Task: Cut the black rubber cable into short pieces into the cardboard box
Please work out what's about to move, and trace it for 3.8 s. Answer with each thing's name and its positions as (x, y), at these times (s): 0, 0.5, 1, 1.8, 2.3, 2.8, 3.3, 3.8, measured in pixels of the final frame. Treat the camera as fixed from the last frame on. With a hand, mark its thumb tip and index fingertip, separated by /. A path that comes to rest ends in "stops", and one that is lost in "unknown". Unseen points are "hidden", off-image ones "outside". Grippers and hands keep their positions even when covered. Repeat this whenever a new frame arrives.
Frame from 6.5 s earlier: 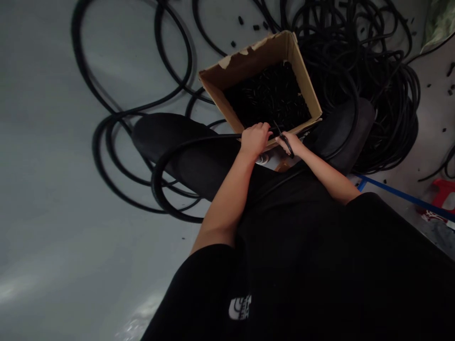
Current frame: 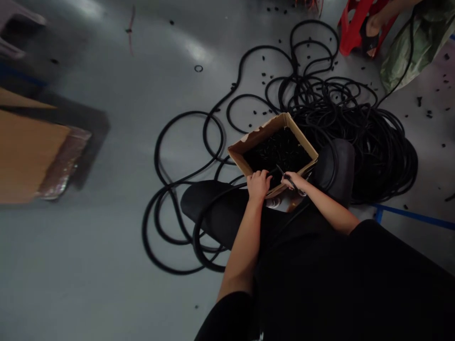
long black rubber cable: (239, 187) (244, 186) (244, 185) (244, 188) (243, 188) (246, 187) stops
left hand: (270, 176)/(268, 174) (275, 179)/(274, 177) (275, 179)/(273, 177) (276, 177)/(273, 177) (272, 177)/(270, 174) (274, 180)/(274, 177) (274, 178)/(273, 175) (277, 180)/(280, 179)

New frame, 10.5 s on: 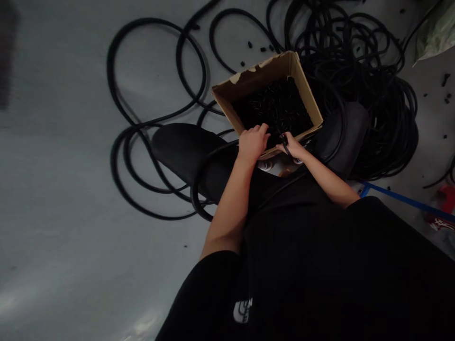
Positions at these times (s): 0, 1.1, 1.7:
long black rubber cable: (232, 144) (210, 138) (222, 144)
left hand: (266, 136)/(267, 130) (248, 126)/(247, 122) (258, 117)/(255, 119)
right hand: (276, 146)/(279, 137) (267, 147)/(278, 143) (270, 132)/(275, 143)

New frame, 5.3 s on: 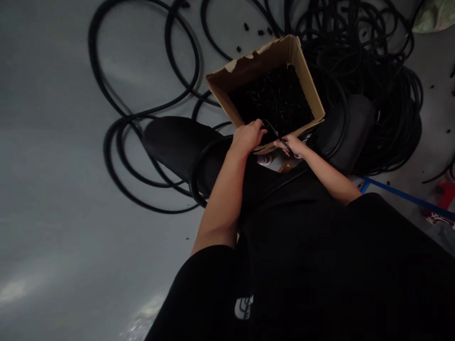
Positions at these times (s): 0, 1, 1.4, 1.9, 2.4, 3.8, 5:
long black rubber cable: (226, 138) (229, 140) (227, 141) (228, 141) (228, 143) (149, 159) (258, 126)
left hand: (263, 132)/(265, 126) (267, 133)/(266, 126) (266, 135)/(267, 131) (266, 133)/(266, 129) (268, 136)/(269, 133) (151, 106)/(149, 92) (266, 127)/(257, 128)

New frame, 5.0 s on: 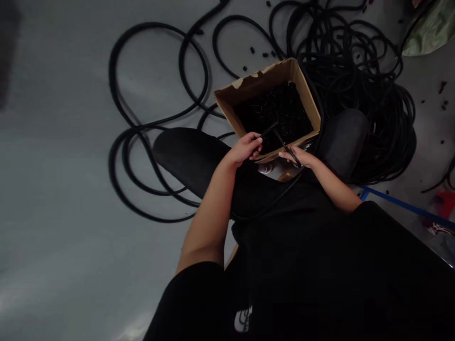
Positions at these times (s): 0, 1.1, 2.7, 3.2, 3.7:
long black rubber cable: (259, 137) (263, 144) (262, 144) (260, 144) (263, 149)
left hand: (267, 138)/(259, 139) (270, 146)/(265, 145) (270, 144)/(263, 144) (265, 145)/(262, 146) (268, 149)/(266, 152)
right hand: (271, 157)/(284, 156) (269, 149)/(279, 147) (271, 149)/(284, 157) stops

